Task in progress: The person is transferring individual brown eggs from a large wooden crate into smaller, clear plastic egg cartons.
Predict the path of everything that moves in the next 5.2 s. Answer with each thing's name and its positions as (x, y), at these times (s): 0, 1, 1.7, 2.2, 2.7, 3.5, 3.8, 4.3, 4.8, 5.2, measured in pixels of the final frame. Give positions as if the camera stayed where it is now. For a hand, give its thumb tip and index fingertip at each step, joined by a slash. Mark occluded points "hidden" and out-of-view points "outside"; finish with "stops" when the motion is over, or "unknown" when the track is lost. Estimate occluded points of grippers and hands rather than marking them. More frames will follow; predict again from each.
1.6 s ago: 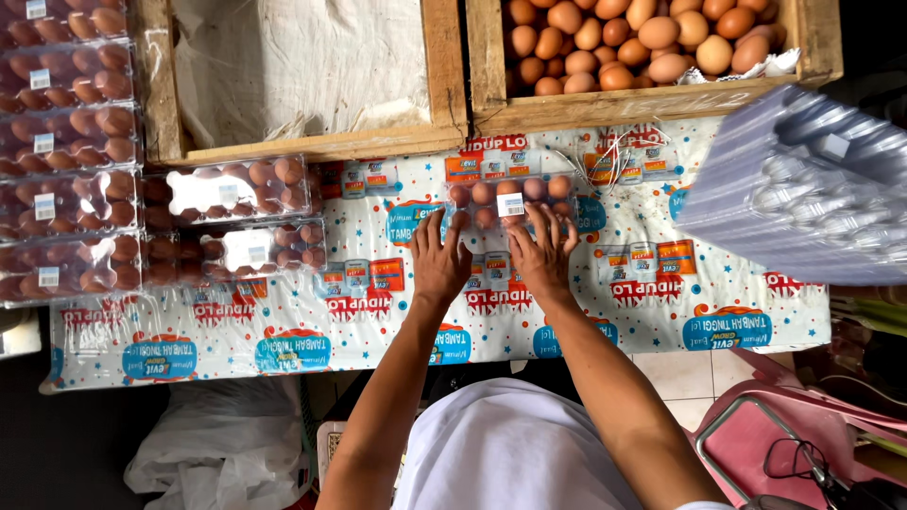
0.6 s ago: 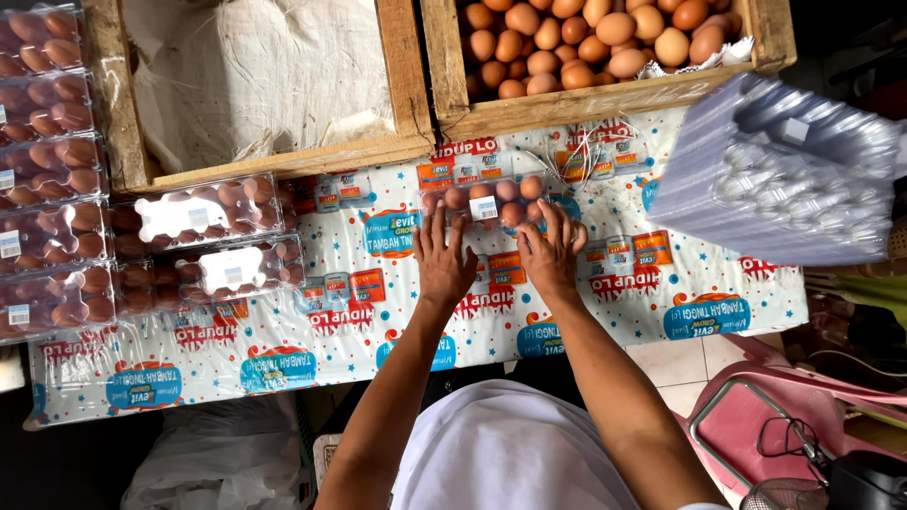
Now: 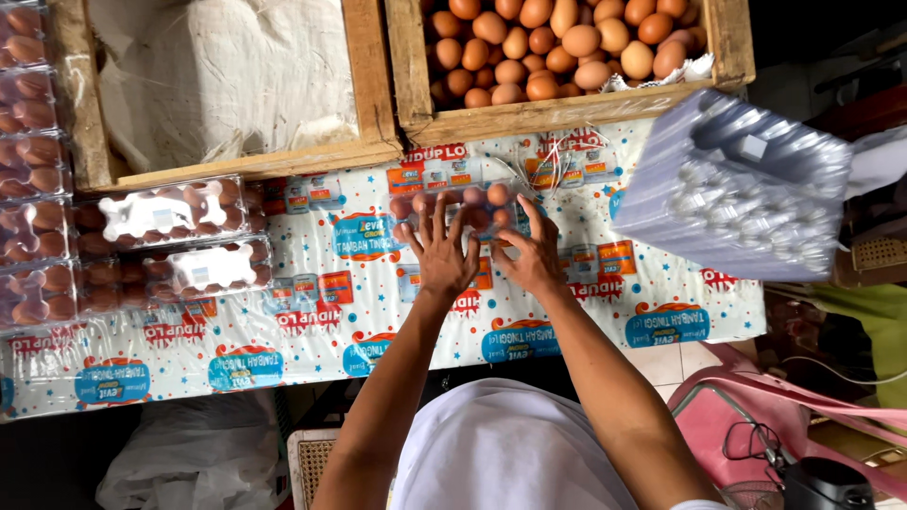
clear plastic carton full of eggs: (453, 213) (454, 214) (452, 214) (428, 241) (279, 267) (197, 265) (190, 266) (182, 263) stops
left hand: (472, 236)/(464, 206) (442, 212)/(425, 193) (395, 222)/(385, 217) (370, 251)/(354, 247) (195, 291)/(188, 282) (123, 283)/(101, 273) (149, 299)/(94, 291) (158, 299)/(121, 284) (211, 291)/(174, 268) (372, 272)/(375, 270)
right hand: (493, 239)/(499, 239) (514, 203)/(519, 187) (506, 207)/(519, 185) (480, 235)/(492, 214) (328, 262)/(345, 229) (237, 282)/(261, 227) (230, 279)/(253, 233) (211, 281)/(241, 231) (334, 256)/(346, 241) (500, 243)/(514, 223)

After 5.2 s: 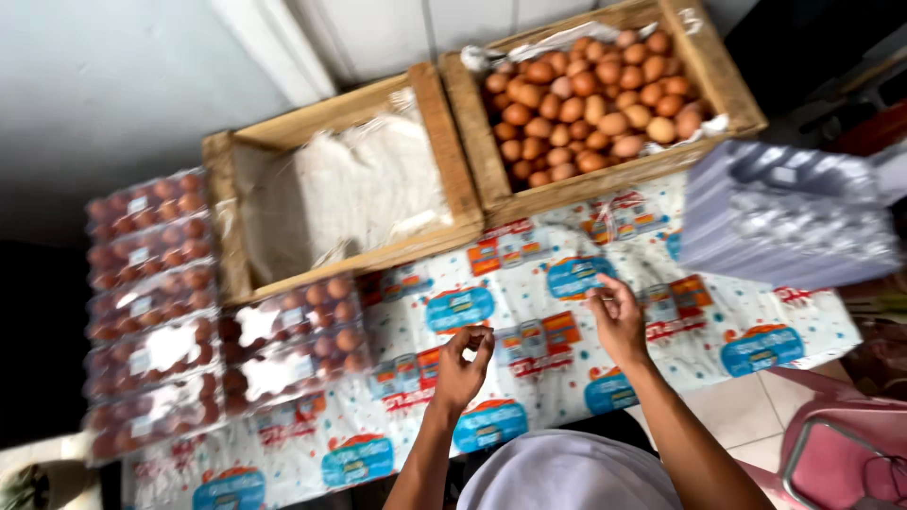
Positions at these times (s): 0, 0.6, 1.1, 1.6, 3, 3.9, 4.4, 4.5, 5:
open clear plastic egg carton: (805, 203) (805, 203) (795, 207) (823, 187) (531, 254) (535, 256) (540, 246) stops
left hand: (492, 336)/(493, 335) (728, 210)/(715, 213) (732, 185)/(716, 178) (752, 168)/(734, 157) (478, 278)/(471, 260) (485, 270)/(475, 264) (550, 192)/(556, 181) (566, 172)/(573, 158) (591, 78)/(578, 79)
right hand: (591, 296)/(598, 277) (906, 200)/outside (879, 203)/(886, 197) outside (586, 248)/(585, 222) (595, 232)/(595, 220) (637, 130)/(639, 118) (634, 100)/(636, 86) (611, 74)/(601, 50)

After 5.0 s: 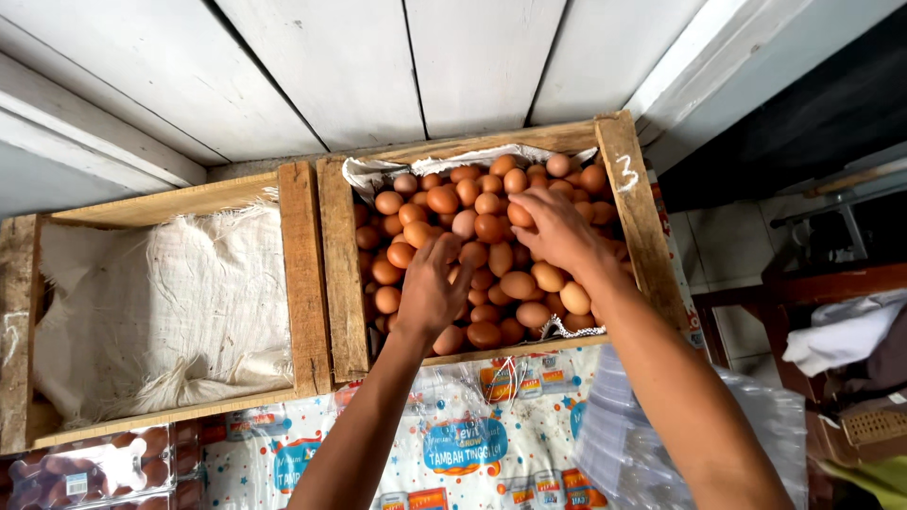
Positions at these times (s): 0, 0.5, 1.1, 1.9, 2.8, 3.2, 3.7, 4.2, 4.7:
open clear plastic egg carton: (428, 397) (428, 397) (428, 397) (428, 397) (399, 404) stops
brown egg: (522, 213) (572, 270) (487, 399) (461, 403) (450, 395) stops
brown egg: hidden (485, 229) (430, 350) (411, 444) (445, 436) (450, 428) (458, 425) stops
left hand: (472, 255)/(460, 248) (501, 241)/(480, 222) (448, 378)/(420, 348) (421, 473)/(400, 446) (447, 461)/(445, 442) (456, 450)/(455, 435) (459, 450)/(452, 429) (422, 410)/(422, 395) (450, 339)/(442, 317)
right hand: (515, 229)/(507, 197) (561, 290)/(571, 247) (479, 431)/(484, 388) (455, 428)/(455, 401) (471, 427)/(470, 408) (475, 434)/(473, 416) (482, 416)/(479, 395) (469, 346)/(476, 315) (483, 350)/(494, 317)

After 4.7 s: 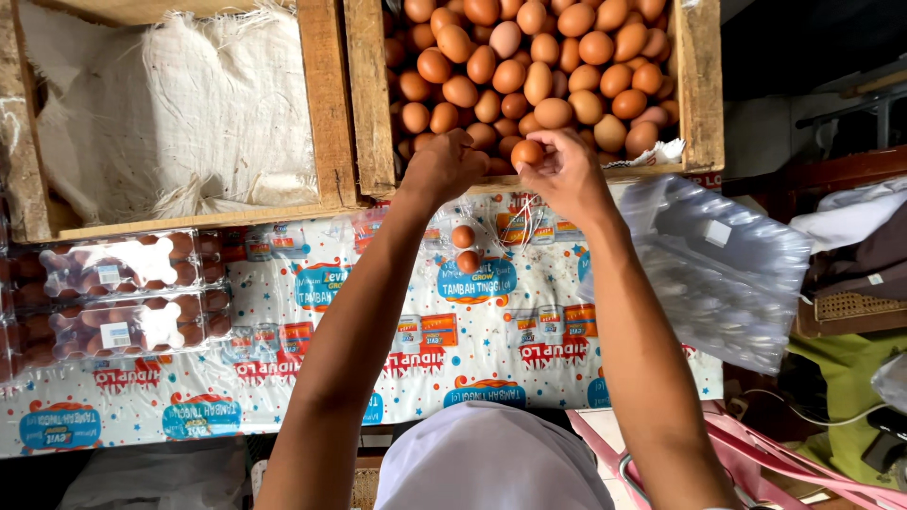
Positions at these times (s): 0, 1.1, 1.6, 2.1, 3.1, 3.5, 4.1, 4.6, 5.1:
brown egg: (527, 154) (440, 241) (448, 245) stops
brown egg: (475, 160) (395, 263) (441, 280) (450, 271) hidden hidden (453, 271) stops
brown egg: (641, 139) (641, 139) (641, 139) (641, 139) (641, 139) (639, 138) (612, 147) (446, 255) (422, 250)
brown egg: (553, 113) (553, 113) (553, 113) (553, 113) (553, 113) (553, 113) (548, 115) (383, 231) (389, 301)
left hand: (481, 162)/(472, 145) (401, 280)/(382, 253) (444, 295)/(441, 272) (452, 287)/(455, 272) (522, 215)/(520, 200) (562, 143)/(566, 117) (553, 136)/(566, 94) (402, 242)/(368, 210) (401, 313)/(387, 290)
right hand: (517, 169)/(531, 138) (436, 262)/(429, 233) (486, 244)/(485, 232) (488, 273)/(488, 265) (642, 148)/(653, 135) (625, 153)/(637, 124) (602, 160)/(626, 117) (439, 274)/(434, 240) (423, 265)/(413, 248)

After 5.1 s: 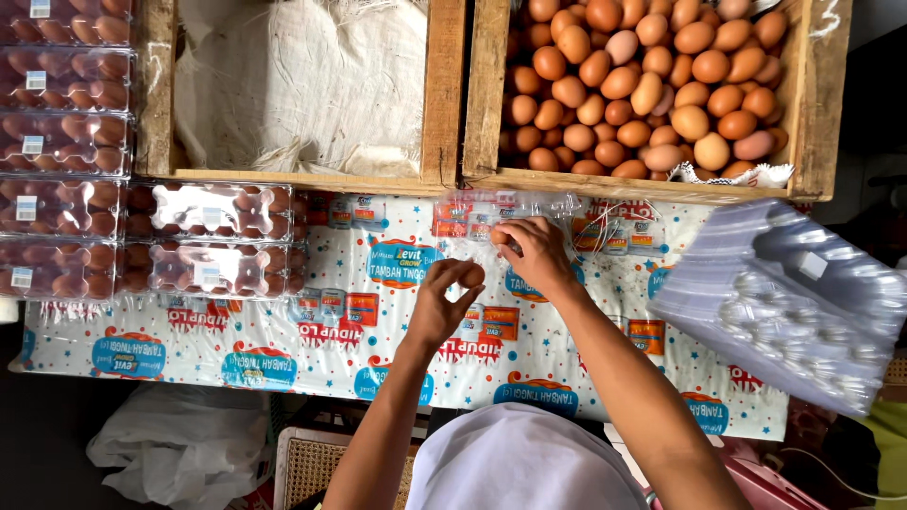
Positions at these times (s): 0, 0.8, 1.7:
brown egg: (471, 275) (498, 259) (510, 248)
left hand: (481, 288)/(472, 263) (503, 271)/(507, 257) (519, 232)/(523, 214)
right hand: (502, 248)/(497, 230) (566, 264)/(566, 249) (612, 125)/(619, 108)

